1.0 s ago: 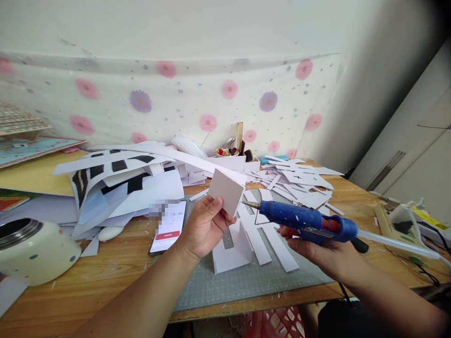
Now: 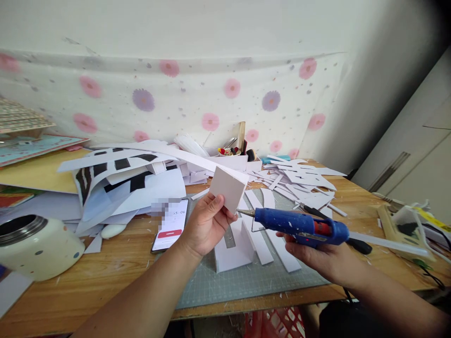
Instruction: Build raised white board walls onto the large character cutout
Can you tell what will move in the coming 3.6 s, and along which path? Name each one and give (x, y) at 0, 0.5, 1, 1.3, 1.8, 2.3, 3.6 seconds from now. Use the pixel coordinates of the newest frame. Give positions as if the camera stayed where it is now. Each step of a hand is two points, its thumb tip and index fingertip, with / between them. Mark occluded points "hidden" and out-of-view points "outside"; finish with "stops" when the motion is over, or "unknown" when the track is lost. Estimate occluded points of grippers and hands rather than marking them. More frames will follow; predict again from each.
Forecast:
blue hot glue gun: (300, 225) (297, 228) (320, 218) (327, 218) (326, 219) (324, 222) (326, 216)
small white board piece: (228, 190) (228, 189) (232, 193) (234, 194) (232, 193) (234, 196) (238, 215)
left hand: (224, 195)/(229, 189) (223, 194)/(228, 191) (227, 197)/(231, 195) (229, 200)/(234, 196) (228, 199)/(233, 194) (229, 201)/(233, 199) (231, 208)/(241, 199)
right hand: (287, 244)/(287, 244) (286, 246)/(281, 231) (294, 234)/(293, 229) (297, 236)/(294, 231) (298, 238)/(294, 234) (299, 241)/(297, 234) (302, 236)/(299, 233)

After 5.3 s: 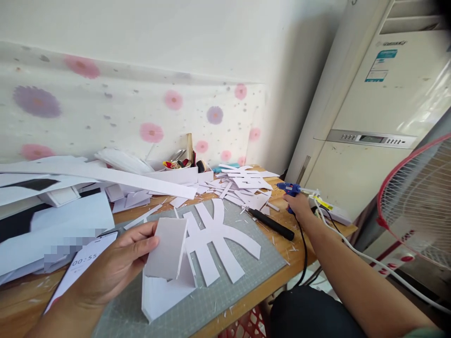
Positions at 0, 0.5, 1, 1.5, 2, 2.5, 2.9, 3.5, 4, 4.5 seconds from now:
blue hot glue gun: (291, 190) (284, 195) (287, 203) stops
small white board piece: (167, 248) (168, 245) (174, 247) (176, 272) (177, 265) (172, 277) (173, 285) (175, 281) (178, 271) (179, 269)
left hand: (162, 238)/(176, 221) (162, 236)/(175, 222) (165, 240)/(161, 248) (174, 267)/(164, 272) (171, 249)/(175, 252) (177, 262)/(185, 261) (162, 263)/(178, 269) (172, 260)/(181, 261) (176, 286)/(169, 288) (175, 290)/(171, 292)
right hand: (282, 196)/(284, 195) (280, 200)/(284, 198) (276, 216)/(275, 212) (177, 256)/(169, 253) (181, 255)/(185, 255) (180, 264)/(181, 266) (182, 272)/(181, 274) (180, 279)/(180, 283) (183, 281)/(182, 285) (183, 284)/(181, 288)

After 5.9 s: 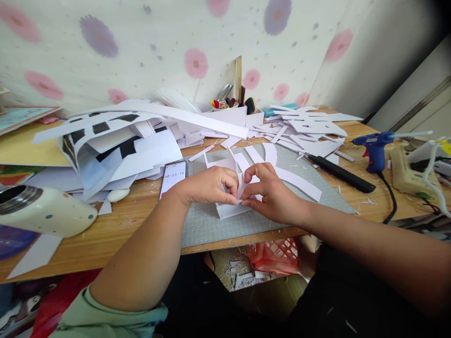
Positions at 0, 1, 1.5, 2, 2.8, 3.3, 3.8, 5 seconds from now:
small white board piece: (240, 190) (250, 187) stops
left hand: (238, 204)/(234, 204) (236, 180)/(235, 183) (217, 216)/(216, 225) (219, 214)/(215, 225) (210, 213)/(211, 220) (241, 200)/(245, 201) (240, 199)/(246, 203) (213, 215)/(214, 221)
right hand: (243, 201)/(243, 204) (260, 201)/(260, 208) (262, 204)/(259, 212) (263, 203)/(262, 215) (266, 200)/(260, 204) (261, 204)/(253, 199) (258, 200)/(254, 200) (262, 201)/(259, 208)

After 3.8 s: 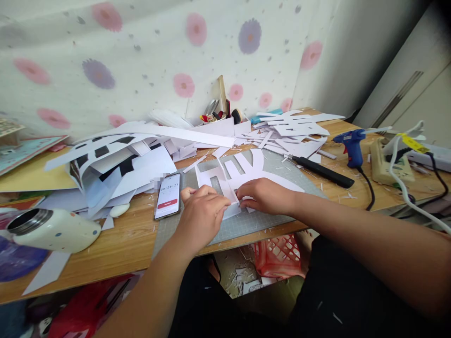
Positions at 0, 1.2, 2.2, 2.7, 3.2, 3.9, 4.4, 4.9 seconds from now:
small white board piece: (232, 192) (232, 192) (232, 192) (232, 192) (232, 192) (219, 201) (179, 189) (207, 176)
large white character cutout: (241, 177) (241, 177) (241, 177) (241, 177) (241, 177) (245, 190) (202, 210) (226, 201)
left hand: (224, 205)/(230, 208) (202, 222)/(204, 228) (203, 221)/(206, 228) (204, 222)/(205, 231) (188, 199)/(191, 203) (194, 187)/(195, 172) (197, 162)/(208, 166) (251, 159)/(260, 164)
right hand: (243, 204)/(240, 205) (246, 205)/(245, 212) (247, 206)/(246, 214) (246, 208)/(245, 217) (257, 183)/(255, 187) (273, 163)/(266, 163) (267, 163)/(252, 158) (266, 170)/(260, 178)

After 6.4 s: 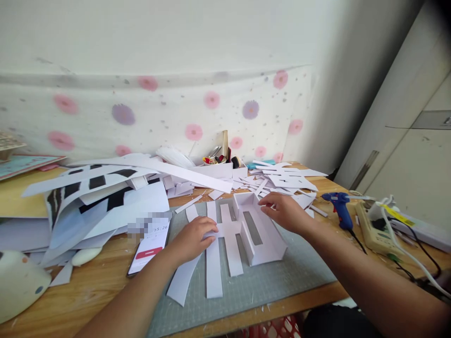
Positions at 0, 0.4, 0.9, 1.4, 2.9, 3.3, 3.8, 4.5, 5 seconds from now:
long white board strip: (168, 169) (165, 167) (171, 170) (194, 181) (174, 190) (173, 192) (171, 193) (169, 191) (178, 196)
black utility knife: hidden hidden hidden hidden (302, 203) (261, 240) (258, 239) (263, 234) (284, 220)
left hand: (213, 237)/(219, 235) (207, 229)/(214, 230) (207, 218)/(206, 206) (216, 196)/(214, 196) (217, 210)/(217, 203) (211, 210)/(216, 198) (208, 213)/(216, 206) (211, 218)/(219, 217) (213, 222)/(221, 215)
right hand: (262, 207)/(258, 206) (219, 199)/(222, 182) (235, 200)/(234, 176) (269, 223)/(260, 186) (299, 210)/(295, 196) (262, 253)/(250, 231) (259, 249)/(245, 225) (261, 247)/(249, 223) (282, 224)/(274, 199)

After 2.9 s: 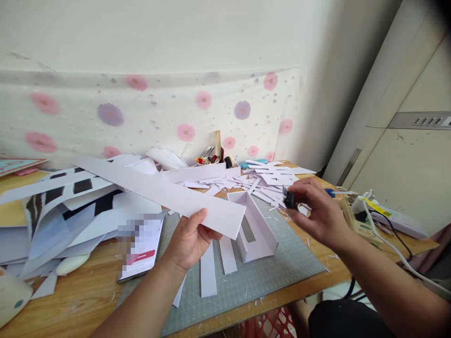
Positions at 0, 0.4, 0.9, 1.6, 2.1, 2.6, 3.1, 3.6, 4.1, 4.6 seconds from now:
long white board strip: (166, 192) (164, 195) (160, 196) (159, 194) (167, 200) (167, 200) (167, 201) (169, 203) (168, 208) (175, 208)
black utility knife: (290, 200) (251, 238) (246, 237) (251, 232) (271, 218) (249, 254) (234, 260) (282, 217) (277, 217) (292, 213)
left hand: (209, 210)/(210, 203) (203, 211)/(208, 199) (201, 214)/(209, 207) (203, 219)/(211, 218) (205, 222)/(213, 215) (201, 217)/(211, 213) (201, 218)/(208, 210) (225, 222)/(227, 214) (237, 230)/(240, 216) (239, 266)/(243, 271)
right hand: (289, 208)/(284, 194) (254, 250)/(242, 229) (251, 246)/(237, 224) (252, 244)/(239, 221) (272, 221)/(264, 197) (254, 244)/(238, 256) (238, 267)/(232, 274) (264, 220)/(265, 212) (261, 225)/(262, 220) (271, 218)/(273, 214)

